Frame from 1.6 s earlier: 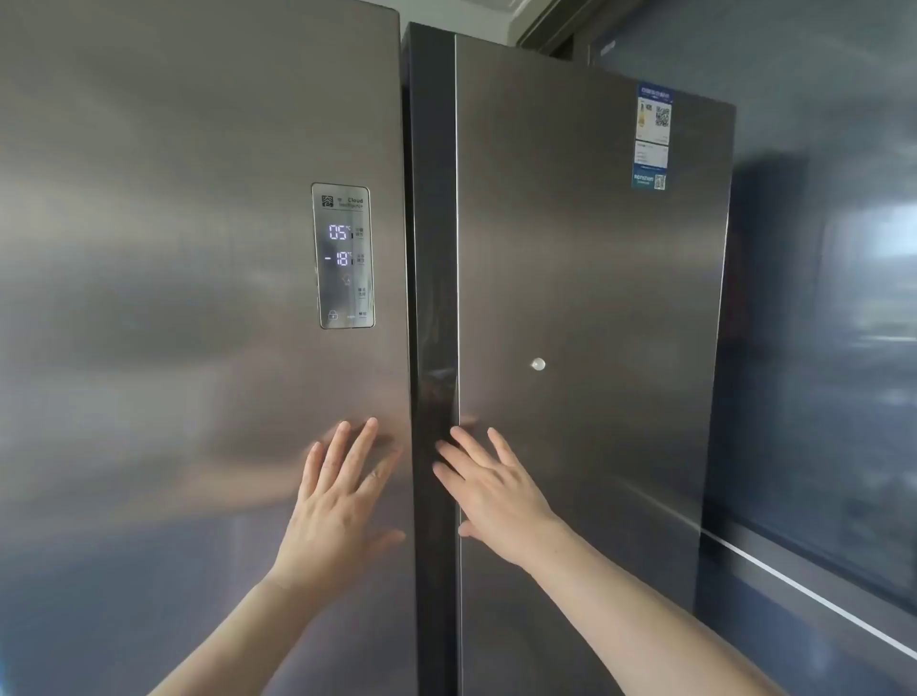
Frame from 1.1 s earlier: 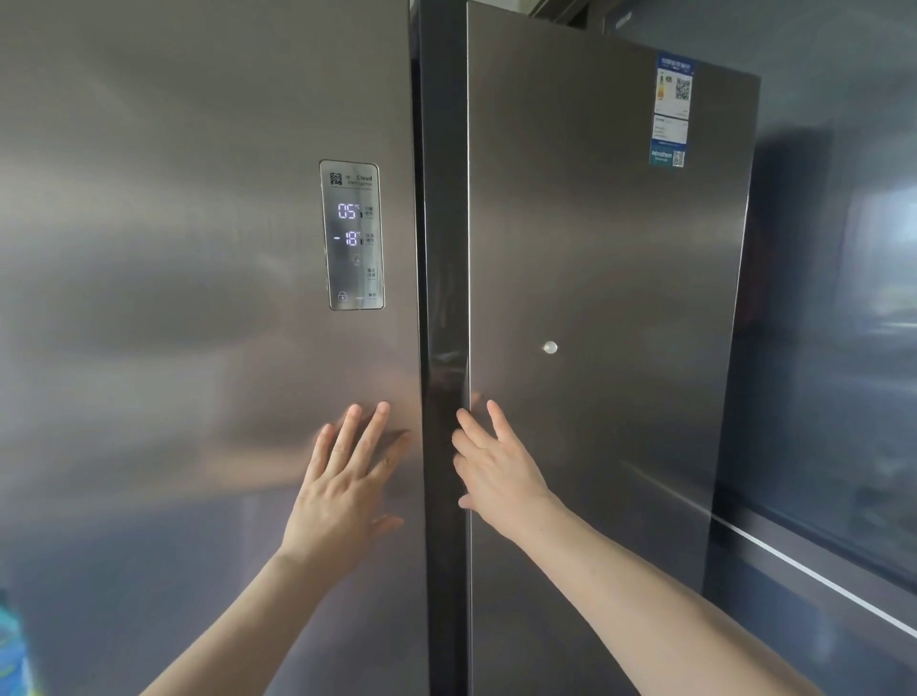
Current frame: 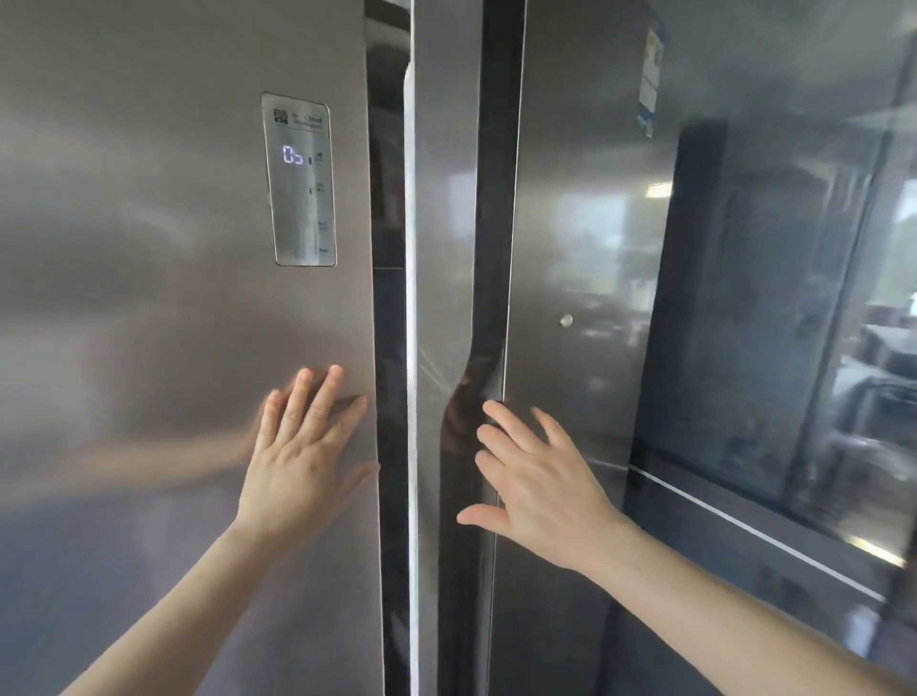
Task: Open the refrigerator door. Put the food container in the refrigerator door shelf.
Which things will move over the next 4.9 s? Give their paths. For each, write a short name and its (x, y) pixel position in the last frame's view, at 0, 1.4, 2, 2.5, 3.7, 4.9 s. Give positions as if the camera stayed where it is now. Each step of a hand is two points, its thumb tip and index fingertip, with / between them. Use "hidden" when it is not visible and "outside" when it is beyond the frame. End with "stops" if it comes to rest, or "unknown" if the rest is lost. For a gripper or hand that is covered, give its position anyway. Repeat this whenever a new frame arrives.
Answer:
right refrigerator door: (552, 359) (748, 401) (752, 399) (748, 412) (739, 415) outside
left hand: (373, 464)/(356, 403) (760, 466)/(746, 388) (830, 454)/(809, 399) (916, 454)/(880, 399) outside/(903, 386) outside/(493, 666)
right hand: (458, 503)/(503, 478) (730, 536)/(783, 442) (908, 513)/outside outside outside outside

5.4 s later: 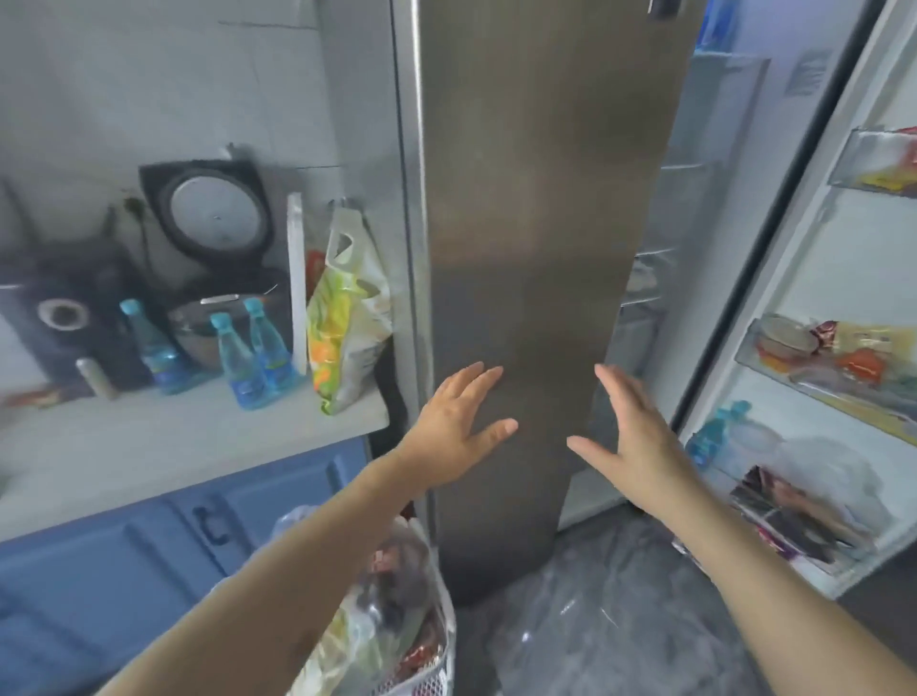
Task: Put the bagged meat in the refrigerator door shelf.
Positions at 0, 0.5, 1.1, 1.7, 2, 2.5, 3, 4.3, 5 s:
large clear plastic grocery bag: (365, 617) (365, 617) (339, 622) (355, 618) (354, 611) (347, 618) (344, 616) (335, 602) (335, 602)
knotted bag of red meat: hidden (344, 542) (344, 542) (344, 542) (344, 542) (344, 542) (344, 542) (352, 587) (335, 596)
left hand: (512, 418)/(496, 364) (269, 552)/(259, 498) (276, 583)/(283, 536) (300, 569)/(295, 560) (281, 559)/(280, 571) (276, 614)/(284, 575) (157, 683)/(153, 663) (346, 512)/(356, 505) (296, 588)/(307, 551)
right hand: (569, 438)/(600, 365) (334, 565)/(360, 480) (288, 599)/(329, 537) (301, 594)/(333, 535) (304, 594)/(312, 554) (363, 586)/(350, 586) (435, 592)/(434, 601) (300, 583)/(352, 517) (283, 620)/(339, 532)

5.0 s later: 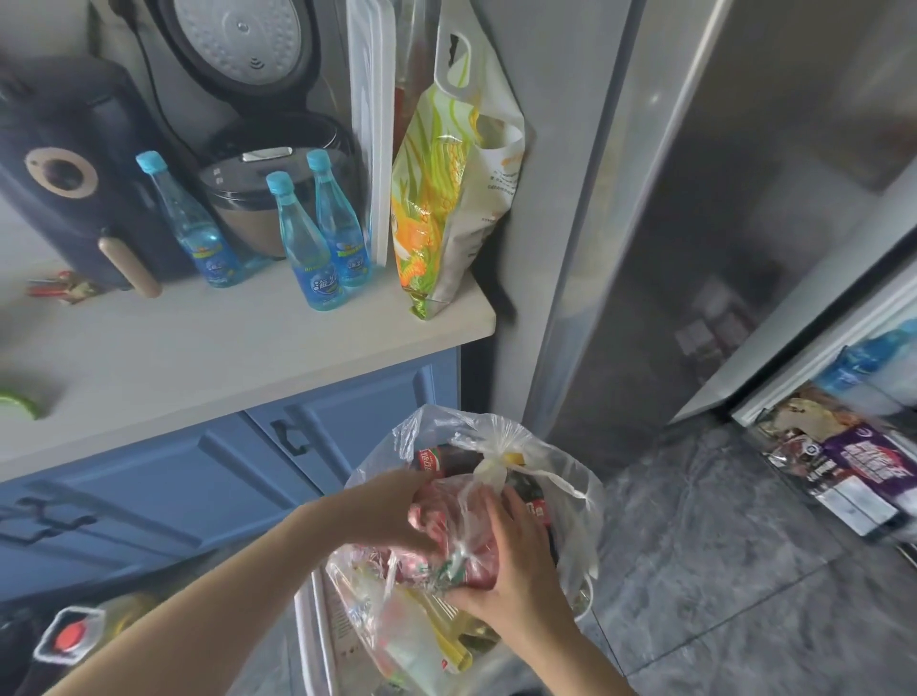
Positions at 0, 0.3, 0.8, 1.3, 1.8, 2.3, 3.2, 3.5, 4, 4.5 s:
knotted bag of red meat: (456, 531) (461, 542) (458, 534) (588, 467) outside outside outside outside outside outside
left hand: (443, 553)/(439, 499) (424, 588)/(462, 462) (431, 576)/(458, 459) (548, 523)/(600, 369) outside outside outside outside outside outside
right hand: (435, 594)/(485, 482) (461, 618)/(504, 500) (451, 588)/(479, 483) (571, 544)/(632, 403) outside outside outside outside outside outside

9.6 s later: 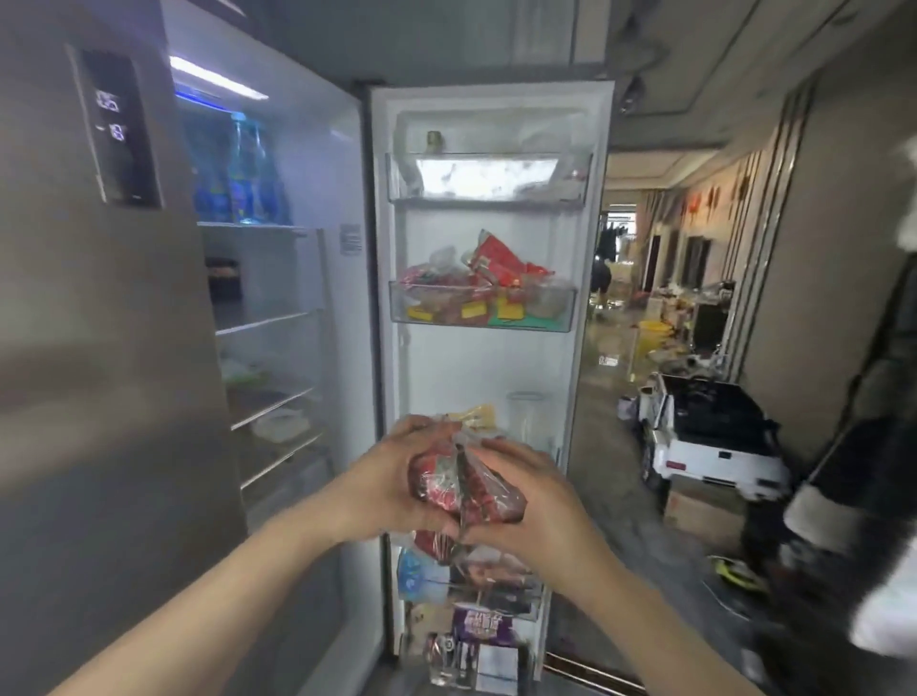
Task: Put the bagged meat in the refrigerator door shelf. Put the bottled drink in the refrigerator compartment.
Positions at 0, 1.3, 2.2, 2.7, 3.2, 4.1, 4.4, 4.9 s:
bag of dark red meat: (464, 485) (492, 265) (491, 269) (491, 269) (484, 265) hidden hidden hidden
left hand: (465, 537)/(472, 430) (487, 277)/(495, 254) (492, 274)/(491, 250) (492, 268)/(489, 253) (476, 266)/(475, 242) outside outside unknown
right hand: (453, 540)/(464, 443) (496, 272)/(491, 247) (500, 268)/(498, 247) (497, 261)/(498, 249) (502, 256)/(504, 241) outside/(204, 617) outside unknown

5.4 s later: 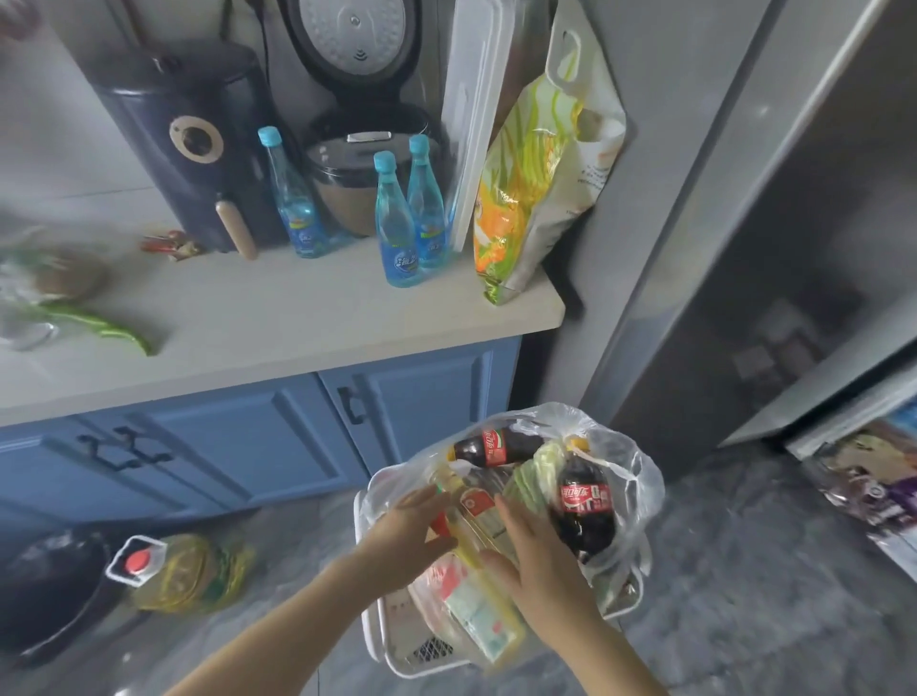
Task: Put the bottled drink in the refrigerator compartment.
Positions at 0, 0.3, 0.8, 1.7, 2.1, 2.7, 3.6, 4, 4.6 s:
yellow drink bottle with white cap: (470, 596) (470, 596) (462, 598) (459, 577) (464, 591) (477, 579) (705, 295) outside outside
yellow drink bottle with white cap: (483, 524) (483, 524) (483, 540) (489, 519) (484, 528) (499, 522) (749, 276) outside outside
left hand: (457, 538)/(461, 488) (464, 583)/(470, 556) (461, 573)/(434, 554) (457, 550)/(433, 510) (489, 588)/(447, 553) (511, 575)/(439, 496) (865, 317)/(672, 19) unknown
right hand: (480, 546)/(497, 487) (478, 567)/(482, 523) (480, 565)/(489, 509) (480, 579)/(505, 474) (475, 587)/(496, 480) (501, 568)/(499, 467) (754, 376)/outside unknown

